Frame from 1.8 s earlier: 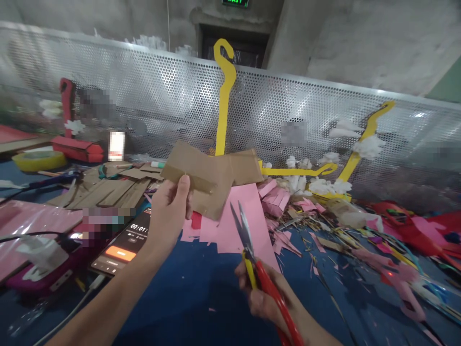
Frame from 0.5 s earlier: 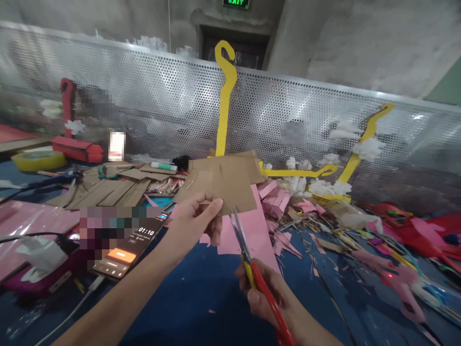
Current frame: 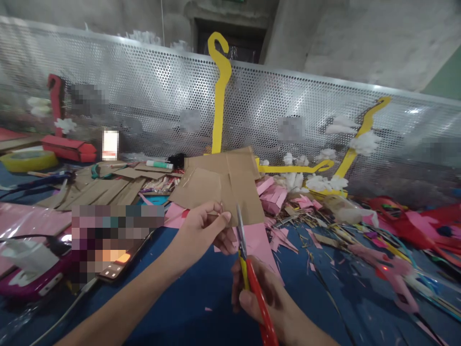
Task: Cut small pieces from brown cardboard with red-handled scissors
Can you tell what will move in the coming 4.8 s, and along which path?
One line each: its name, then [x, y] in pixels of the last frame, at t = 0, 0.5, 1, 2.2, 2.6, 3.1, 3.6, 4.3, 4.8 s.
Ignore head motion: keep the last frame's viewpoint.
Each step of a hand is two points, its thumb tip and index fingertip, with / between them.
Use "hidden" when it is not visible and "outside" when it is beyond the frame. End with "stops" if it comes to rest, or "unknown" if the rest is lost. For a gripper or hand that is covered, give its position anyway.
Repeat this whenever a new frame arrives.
scissors with red and yellow handles: [246, 259] [245, 258] [244, 261] [245, 258] [244, 261] [244, 270] stops
small brown cardboard piece: [241, 199] [243, 199] [242, 200] [249, 207] [250, 209] [246, 213] [250, 218] [250, 219] hidden
left hand: [234, 213]/[225, 223] [235, 214]/[225, 223] [234, 216]/[224, 230] [242, 225]/[235, 237] [243, 228]/[232, 237] [232, 215]/[219, 234] [234, 220]/[221, 238] [236, 218]/[225, 238] [235, 218]/[226, 239]
right hand: [243, 292]/[238, 276] [243, 294]/[238, 277] [234, 301]/[240, 281] [245, 299]/[233, 273] [243, 297]/[231, 279] [245, 324]/[227, 286] [243, 316]/[229, 286] [240, 302]/[229, 289] [237, 298]/[228, 294]

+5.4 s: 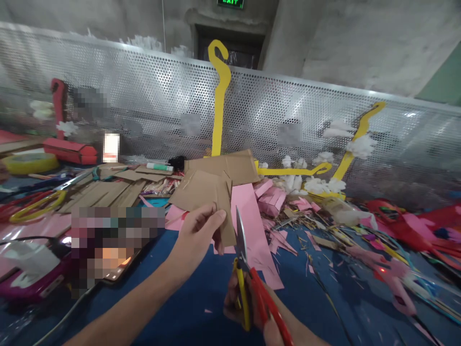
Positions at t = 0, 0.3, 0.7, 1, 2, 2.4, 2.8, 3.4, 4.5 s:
scissors with red and yellow handles: [247, 268] [250, 273] [254, 264] [260, 259] [282, 238] [307, 219] [305, 216] [283, 228] [269, 240]
small brown cardboard piece: hidden hidden hidden hidden [247, 257] [267, 250] [250, 224] [243, 234] [239, 205]
narrow brown cardboard strip: [225, 215] [215, 209] [233, 223] [245, 243] [216, 234] [208, 232] hidden hidden hidden
left hand: [226, 212]/[219, 232] [217, 206]/[216, 222] [231, 218]/[220, 240] [244, 237]/[237, 260] unknown
right hand: [269, 336]/[234, 288] [273, 308]/[231, 301] [265, 281]/[237, 286] [263, 270]/[241, 273] [289, 244]/[261, 251] [311, 218]/[293, 226] [305, 217]/[290, 224] [269, 239]/[268, 237] [258, 253]/[252, 259]

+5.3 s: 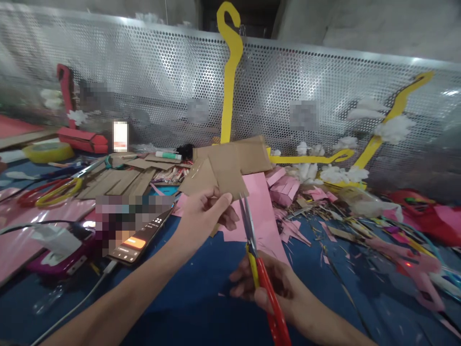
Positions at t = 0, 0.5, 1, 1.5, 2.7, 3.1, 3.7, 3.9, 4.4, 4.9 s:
scissors with red and yellow handles: [254, 250] [253, 252] [262, 254] [254, 253] [256, 250] [255, 249] [255, 252] [260, 250] [258, 251] [253, 250]
small brown cardboard piece: [229, 175] [245, 185] [244, 185] [248, 191] [250, 193] [249, 193] [244, 193] [250, 194] [251, 203] [247, 203]
left hand: [235, 195]/[226, 207] [242, 203]/[235, 220] [243, 205]/[238, 219] [247, 211]/[241, 227] [249, 215]/[243, 231] [248, 214]/[242, 233] [237, 197]/[232, 216] [241, 202]/[240, 220] [244, 205]/[241, 226] [243, 205]/[239, 224]
right hand: [260, 298]/[246, 274] [257, 296]/[247, 274] [286, 318]/[249, 273] [261, 297]/[247, 276] [266, 291]/[248, 271] [262, 291]/[247, 270] [253, 279]/[248, 270] [266, 298]/[252, 277] [268, 294]/[247, 271] [257, 290]/[246, 271]

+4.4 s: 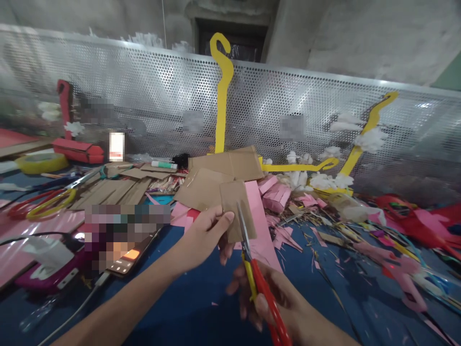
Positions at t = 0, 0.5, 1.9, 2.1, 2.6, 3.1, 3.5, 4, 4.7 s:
scissors with red and yellow handles: [249, 258] [244, 256] [252, 272] [252, 270] [257, 268] [251, 266] [251, 270] [255, 252] [285, 222]
small brown cardboard piece: [238, 210] [236, 211] [247, 234] [246, 234] [246, 243] [243, 245] [242, 247] [225, 214] [229, 222]
left hand: [235, 213]/[233, 233] [234, 213]/[231, 231] [246, 235]/[240, 262] [243, 226]/[236, 254] [238, 222]/[229, 245] [240, 224]/[226, 245] [240, 225]/[226, 246] [218, 199]/[211, 211] [225, 207]/[218, 200]
right hand: [257, 298]/[239, 278] [248, 295]/[238, 278] [252, 340]/[235, 296] [248, 336]/[235, 305] [258, 316]/[239, 282] [254, 320]/[234, 294] [247, 322]/[233, 302] [258, 281]/[243, 277] [278, 235]/[276, 228]

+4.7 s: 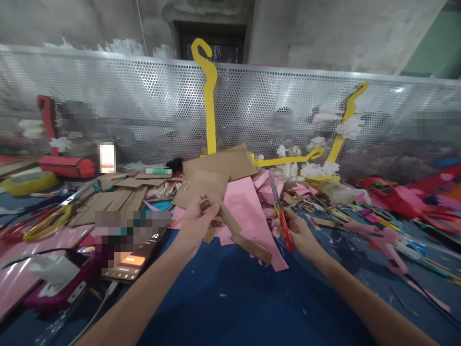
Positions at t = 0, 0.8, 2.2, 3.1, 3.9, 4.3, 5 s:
scissors with red and yellow handles: [279, 211] [274, 222] [263, 236] [263, 237] [263, 236] [265, 236] [270, 226]
small brown cardboard piece: [228, 217] [226, 208] [239, 228] [237, 231] [235, 231] [235, 231] [235, 219]
left hand: [222, 204]/[215, 198] [231, 215]/[227, 217] [246, 229]/[251, 239] [248, 230]/[261, 239] [242, 231]/[252, 237] [242, 230]/[249, 237] [239, 221]/[242, 230]
right hand: [274, 224]/[272, 218] [269, 234]/[266, 220] [264, 250]/[268, 236] [263, 247]/[266, 238] [262, 248]/[267, 239] [265, 246]/[275, 246] [265, 242]/[272, 233]

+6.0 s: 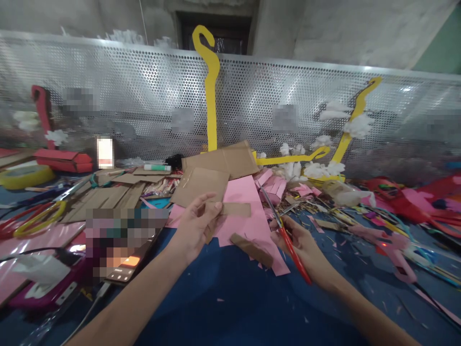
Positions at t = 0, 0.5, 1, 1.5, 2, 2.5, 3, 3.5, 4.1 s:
scissors with red and yellow handles: [279, 223] [273, 229] [265, 235] [264, 235] [264, 238] [264, 239] [264, 239] [266, 241] [278, 229]
small brown cardboard piece: [234, 210] [241, 215] [236, 229] [237, 223] [235, 227] [236, 229] [234, 231] [233, 234] [229, 239]
left hand: [224, 205]/[214, 197] [235, 216]/[231, 206] [245, 236]/[249, 246] [240, 231]/[246, 235] [244, 232]/[249, 240] [243, 235]/[252, 240] [240, 236]/[249, 241] [241, 232]/[249, 243] [239, 219]/[246, 226]
right hand: [268, 237]/[270, 226] [266, 239]/[274, 238] [267, 248]/[265, 235] [265, 249]/[267, 235] [266, 249]/[266, 236] [263, 251]/[266, 240] [261, 251]/[270, 244] [271, 249]/[280, 253] [269, 236]/[278, 232]

